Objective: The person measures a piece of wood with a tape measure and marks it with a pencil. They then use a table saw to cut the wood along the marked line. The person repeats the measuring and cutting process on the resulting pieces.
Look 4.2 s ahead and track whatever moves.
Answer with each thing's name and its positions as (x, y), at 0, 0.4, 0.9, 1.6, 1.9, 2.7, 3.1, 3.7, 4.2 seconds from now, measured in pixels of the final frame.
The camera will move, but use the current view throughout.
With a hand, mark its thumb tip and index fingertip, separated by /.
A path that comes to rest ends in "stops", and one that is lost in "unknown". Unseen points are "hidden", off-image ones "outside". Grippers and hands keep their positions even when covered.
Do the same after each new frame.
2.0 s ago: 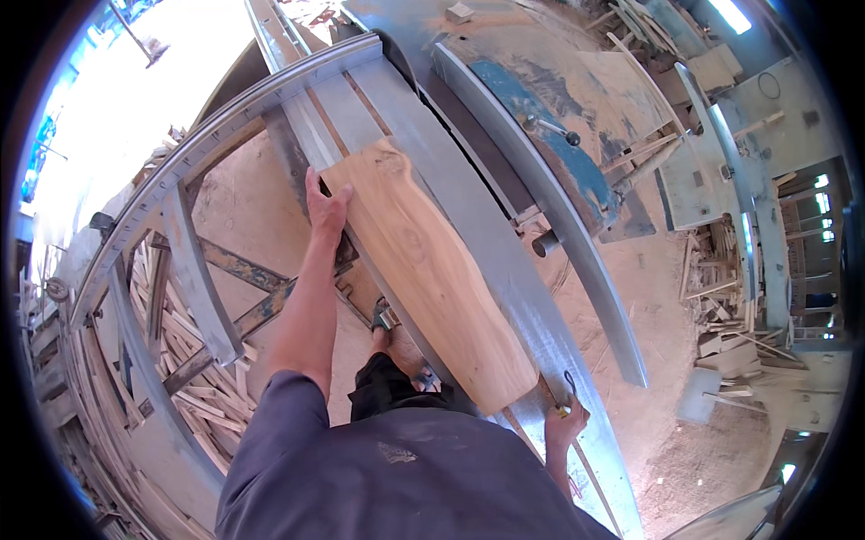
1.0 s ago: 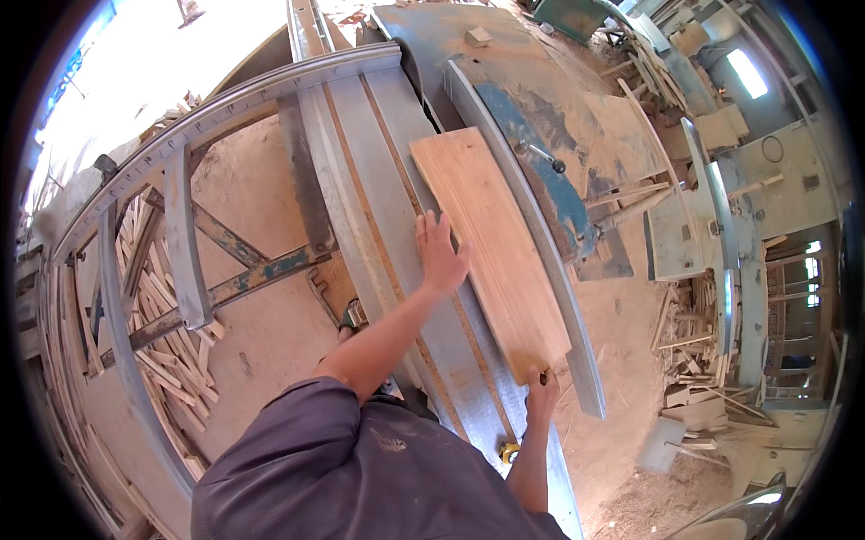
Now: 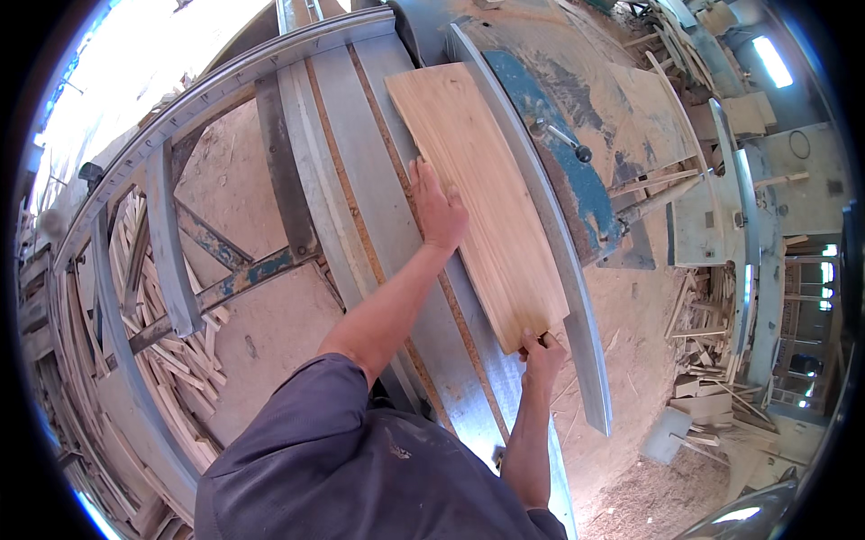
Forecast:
wooden plank: (487, 202) (484, 200) (485, 194) (495, 199) (458, 218) (396, 265) (399, 267) (447, 329) (447, 329)
yellow tape measure: (500, 460) (500, 460) (500, 460) (500, 460) (505, 461) (514, 462) (514, 384) (375, 256) (440, 201)
left hand: (452, 190)/(422, 163) (448, 185)/(419, 157) (447, 180)/(418, 153) (457, 191)/(427, 163) (427, 219)/(404, 200) (318, 182)/(289, 154) (323, 170)/(306, 140) (347, 259)/(348, 241) (347, 231)/(344, 224)
right hand: (525, 329)/(525, 337) (523, 324)/(522, 331) (530, 320)/(529, 320) (550, 319)/(550, 314) (496, 386)/(523, 384) (502, 463)/(524, 450) (498, 387)/(515, 372) (362, 252)/(369, 228) (434, 201)/(428, 187)

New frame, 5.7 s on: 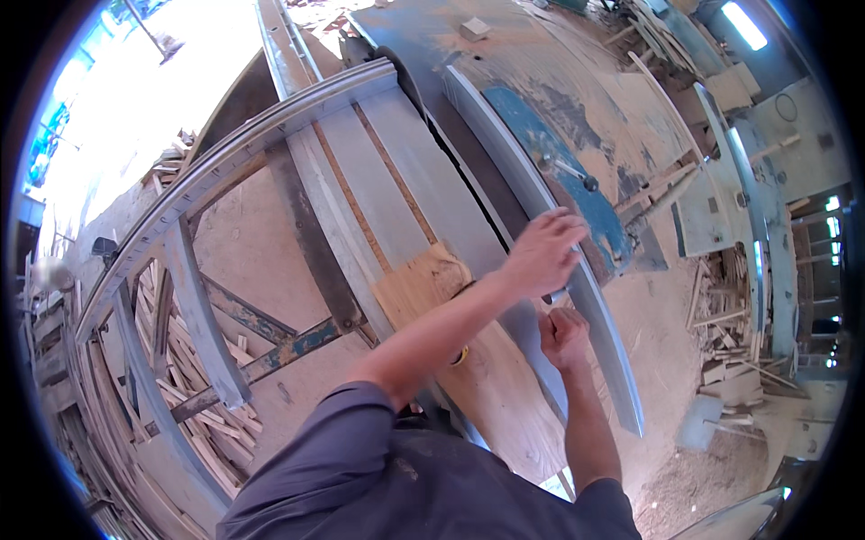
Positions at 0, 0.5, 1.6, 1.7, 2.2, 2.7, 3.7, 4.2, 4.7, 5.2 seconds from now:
metal rip fence with blue base: (561, 209) (551, 212) (541, 186) (541, 186) (535, 177) (537, 220) stops
left hand: (574, 254)/(580, 232) (605, 241)/(611, 208) (608, 239)/(614, 206) (609, 241)/(615, 208) (598, 252)/(602, 225) (427, 356)/(434, 342) (402, 354)/(403, 352) (390, 340)/(392, 339) (405, 358)/(400, 352) (389, 358)/(385, 353)
right hand: (537, 325)/(545, 334) (530, 345)/(535, 344) (545, 330)/(552, 332) (551, 324)/(556, 326) (474, 369)/(491, 334) (480, 369)/(493, 332) (478, 388)/(486, 353) (465, 379)/(469, 343) (456, 365)/(464, 326) (445, 359)/(455, 320)

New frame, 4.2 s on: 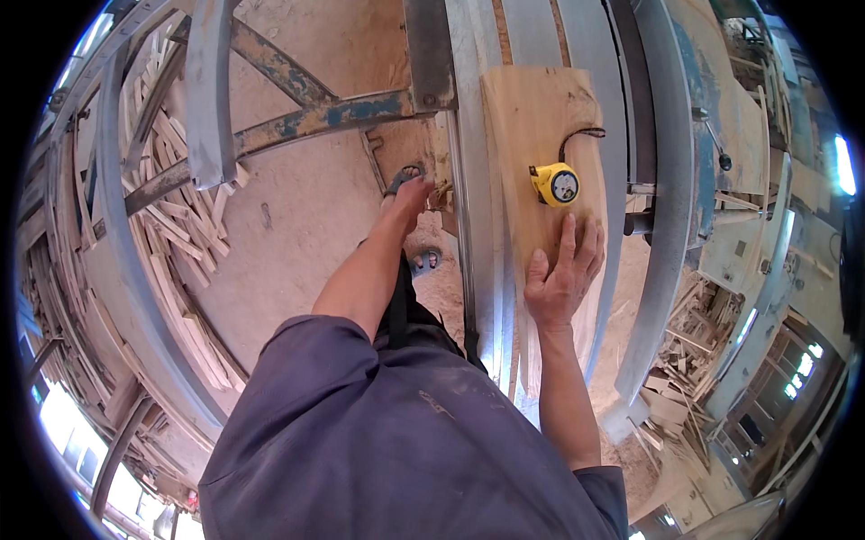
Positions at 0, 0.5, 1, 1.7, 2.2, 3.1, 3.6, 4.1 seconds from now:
yellow tape measure: (557, 185) (557, 185) (557, 185) (547, 163) (571, 313) stops
dark-framed glasses: hidden hidden hidden hidden hidden (339, 477) (432, 477) (479, 448)
left hand: (428, 183)/(430, 184) (433, 210)/(426, 203) (414, 204)/(409, 197) unknown
right hand: (542, 254)/(571, 215) (548, 233)/(579, 194) (537, 221)/(571, 183) (539, 183)/(549, 156) outside (358, 474)/(351, 466) (449, 478)/(431, 470) (478, 452)/(476, 441)

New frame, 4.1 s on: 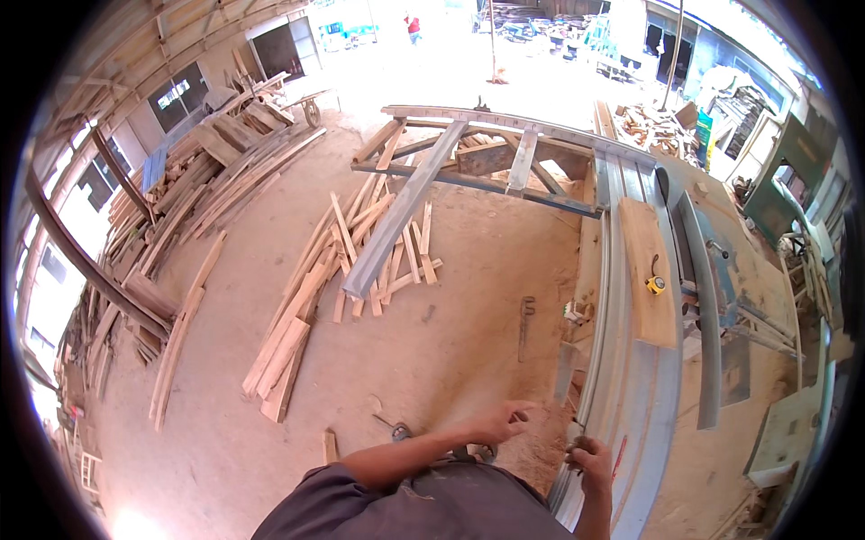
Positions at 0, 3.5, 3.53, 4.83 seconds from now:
left hand: (523, 428)/(531, 407) (290, 434)/(287, 434) (286, 427)/(283, 427) outside

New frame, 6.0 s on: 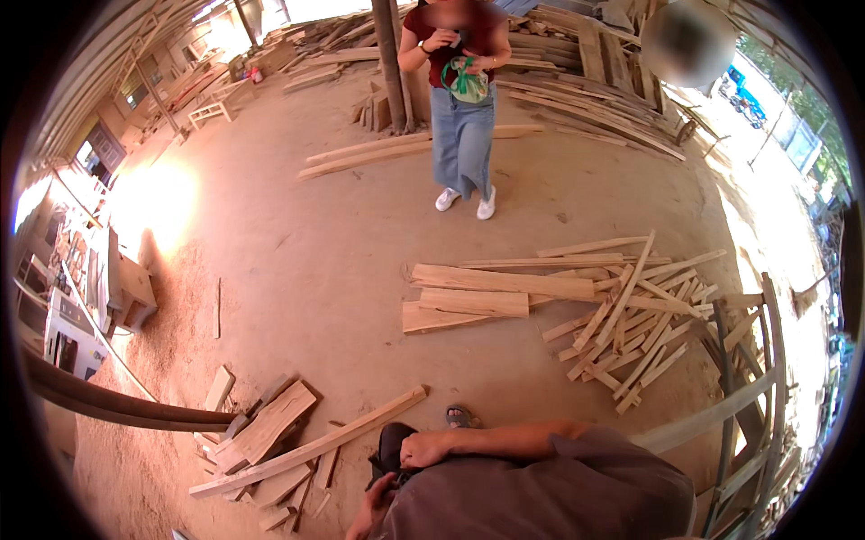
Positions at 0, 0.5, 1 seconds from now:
left hand: (393, 494)/(392, 476) (369, 428)/(358, 390) (294, 366)/(291, 350)
right hand: (403, 472)/(413, 469) (370, 419)/(384, 413) (295, 356)/(301, 362)

